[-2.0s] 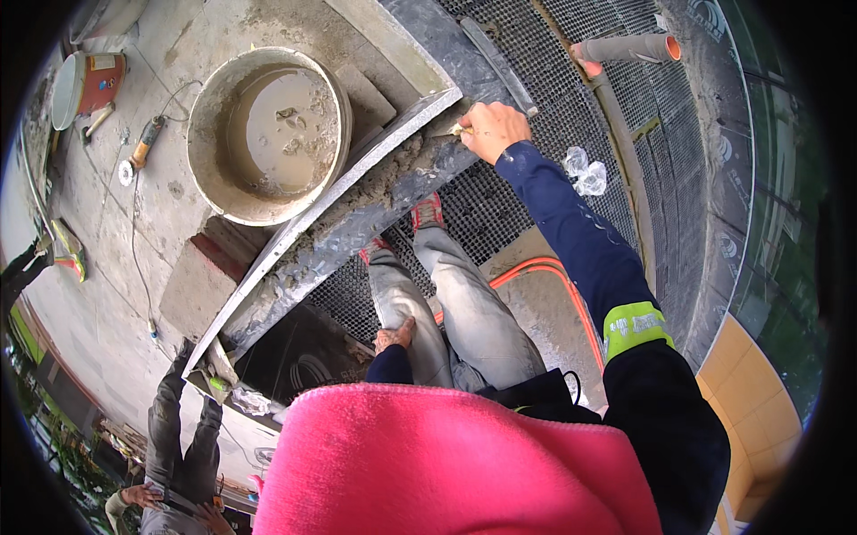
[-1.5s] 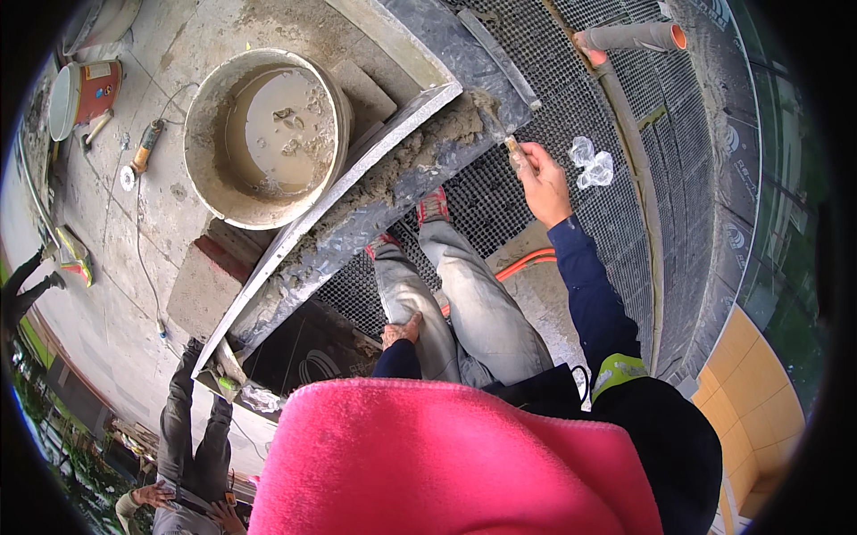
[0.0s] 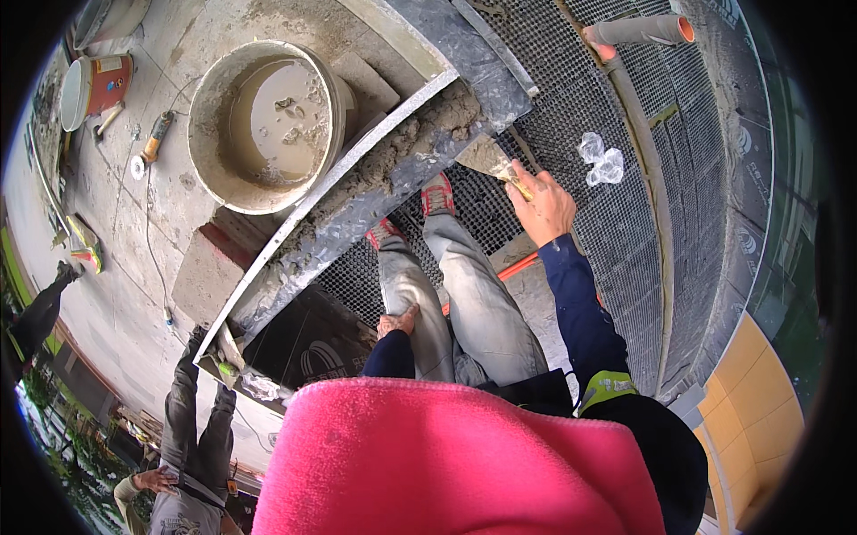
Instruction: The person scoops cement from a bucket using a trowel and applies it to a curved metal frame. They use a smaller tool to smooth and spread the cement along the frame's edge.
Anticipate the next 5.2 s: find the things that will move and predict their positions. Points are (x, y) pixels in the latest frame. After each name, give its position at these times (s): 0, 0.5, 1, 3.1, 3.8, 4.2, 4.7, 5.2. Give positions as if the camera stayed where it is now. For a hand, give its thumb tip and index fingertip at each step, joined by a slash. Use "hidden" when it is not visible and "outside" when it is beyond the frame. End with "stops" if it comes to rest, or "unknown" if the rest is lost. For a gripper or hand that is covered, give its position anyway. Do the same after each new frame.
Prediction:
small trowel with yellow wooden handle: (501, 170) (469, 116) (466, 107) (470, 113) (480, 115) (457, 110) (455, 104) (457, 80)
right hand: (511, 188)/(516, 162) (475, 130)/(484, 116) (477, 111)/(484, 99) (478, 119)/(484, 108) (499, 132)/(495, 113) (471, 116)/(477, 105) (463, 103)/(468, 90) (466, 73)/(474, 54)

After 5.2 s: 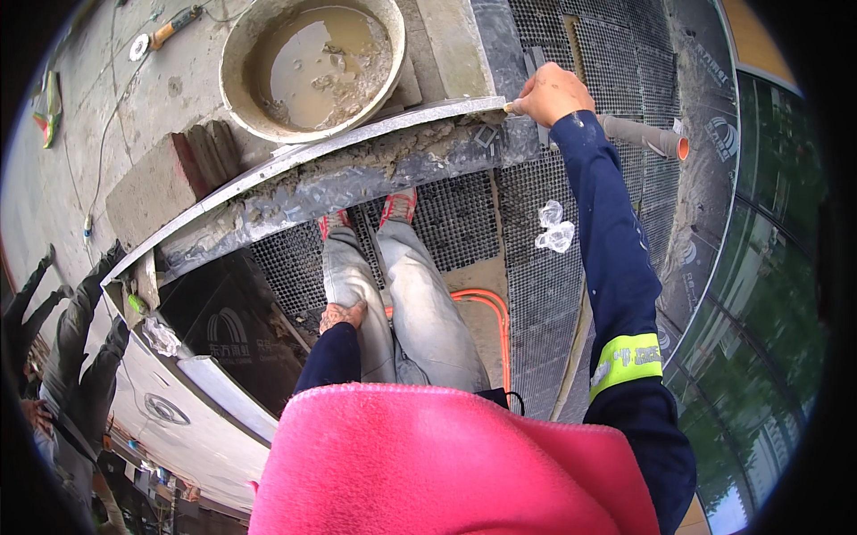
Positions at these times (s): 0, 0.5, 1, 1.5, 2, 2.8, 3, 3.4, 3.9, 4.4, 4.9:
small trowel with yellow wooden handle: (509, 107) (501, 133) (498, 75) (513, 112) (505, 127) (486, 128) (496, 124) (484, 148) (486, 134) (452, 135) (417, 152)
right hand: (521, 105)/(532, 94) (516, 132)/(521, 131) (522, 53)/(506, 48) (548, 117)/(532, 107) (524, 148)/(515, 130) (508, 145)/(504, 133) (512, 135)/(512, 133) (489, 152)/(494, 155) (495, 135)/(500, 134) (461, 136)/(466, 137) (427, 153)/(434, 157)

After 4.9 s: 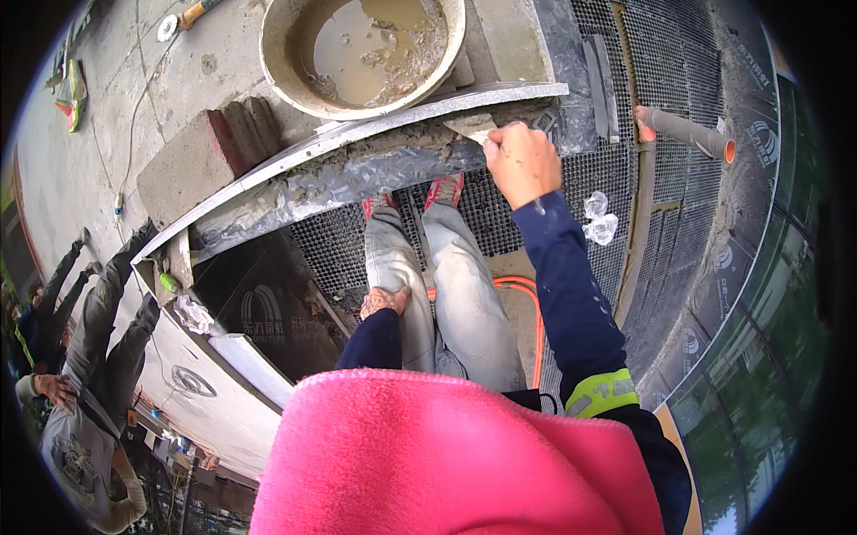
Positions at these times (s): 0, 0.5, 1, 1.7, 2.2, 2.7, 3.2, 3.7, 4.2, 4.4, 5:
small trowel with yellow wooden handle: (483, 135) (479, 125) (449, 146) (435, 137) (405, 152) (420, 117) (465, 142) (479, 64) (515, 114) (450, 121) (420, 146)
right hand: (494, 138)/(501, 142) (489, 129)/(496, 128) (454, 157)/(461, 147) (442, 144)/(449, 135) (416, 157)/(423, 147) (423, 115)/(437, 107) (474, 138)/(473, 126) (504, 62)/(489, 53) (534, 126)/(528, 111) (474, 130)/(466, 115) (426, 160)/(431, 142)

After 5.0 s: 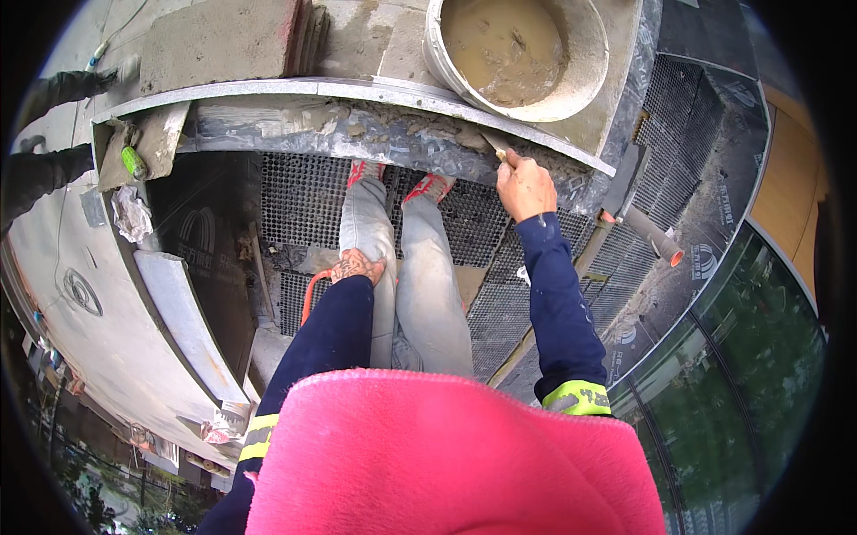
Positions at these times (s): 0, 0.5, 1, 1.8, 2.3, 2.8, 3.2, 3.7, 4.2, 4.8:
small trowel with yellow wooden handle: (502, 152) (521, 170) (520, 147) (516, 152) (516, 153) (517, 149) (489, 150) (462, 131) (425, 130) (369, 119)
right hand: (506, 167)/(510, 154) (528, 184)/(531, 176) (524, 166)/(530, 169) (519, 162)/(526, 166) (522, 165)/(526, 160) (525, 157)/(530, 154) (495, 159)/(500, 154) (466, 141)/(473, 137) (428, 144)/(437, 135) (378, 130)/(386, 122)

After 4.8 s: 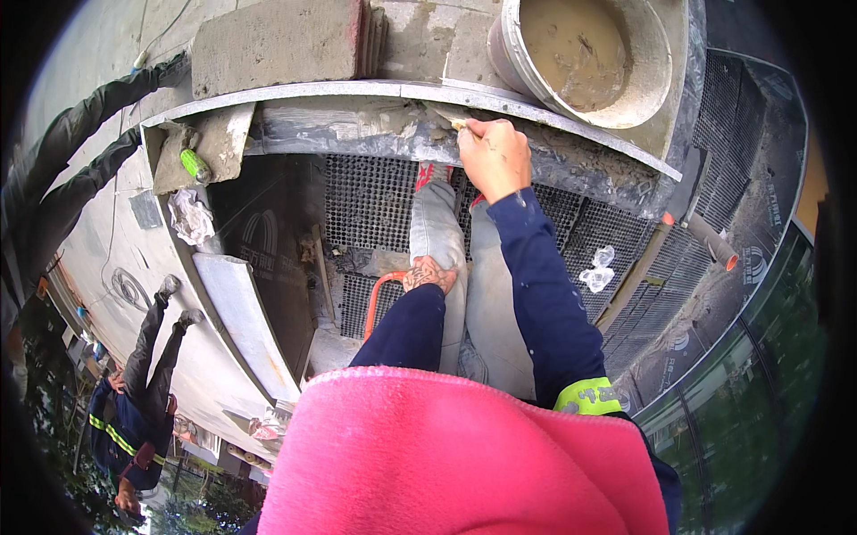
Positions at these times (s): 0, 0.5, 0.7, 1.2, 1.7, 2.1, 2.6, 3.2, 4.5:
small trowel with yellow wooden handle: (458, 123) (480, 125) (485, 143) (530, 136) (553, 164) (589, 139) (570, 170) (635, 193) (535, 192)
right hand: (469, 134)/(475, 127) (480, 134)/(487, 128) (494, 152)/(498, 147) (536, 144)/(540, 141) (559, 177)/(564, 169) (606, 136)/(607, 132) (593, 175)/(595, 162) (650, 216)/(653, 199) (533, 220)/(545, 192)

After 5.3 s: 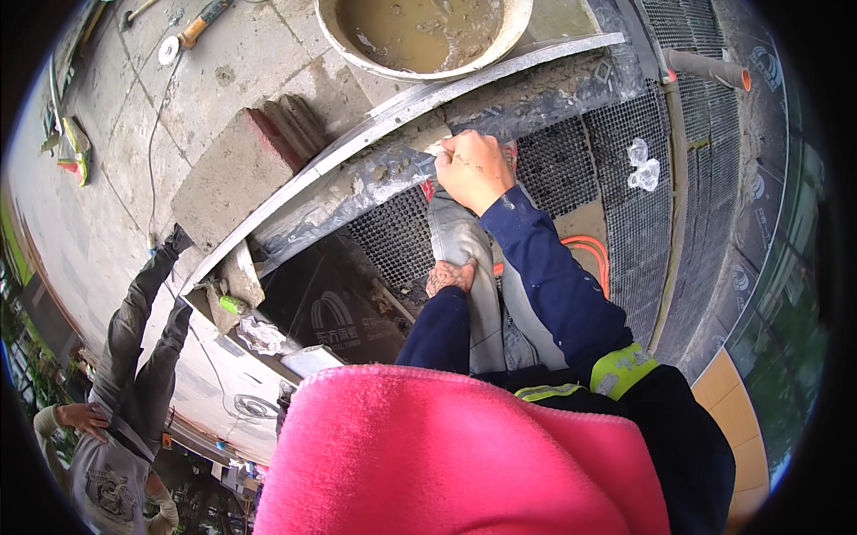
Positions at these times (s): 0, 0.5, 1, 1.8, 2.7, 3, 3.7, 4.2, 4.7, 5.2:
small trowel with yellow wooden handle: (437, 148) (440, 143) (450, 136) (451, 134) (445, 154) (426, 173) (361, 188) (464, 176) (446, 128) (484, 126)
left hand: (474, 262)/(446, 270) (475, 265)/(448, 271) (484, 257)/(465, 266) (494, 256)/(473, 263) (494, 256)/(475, 263) (493, 255)/(472, 264) (491, 257)/(473, 263) (490, 258)/(471, 269) (484, 259)/(463, 271) (487, 260)/(461, 271)
right hand: (449, 157)/(452, 146) (452, 155)/(456, 141) (456, 139)/(462, 124) (464, 144)/(464, 125) (463, 174)/(461, 152) (447, 192)/(433, 171) (374, 200)/(377, 178) (479, 191)/(472, 168) (455, 133)/(461, 119) (481, 120)/(480, 133)

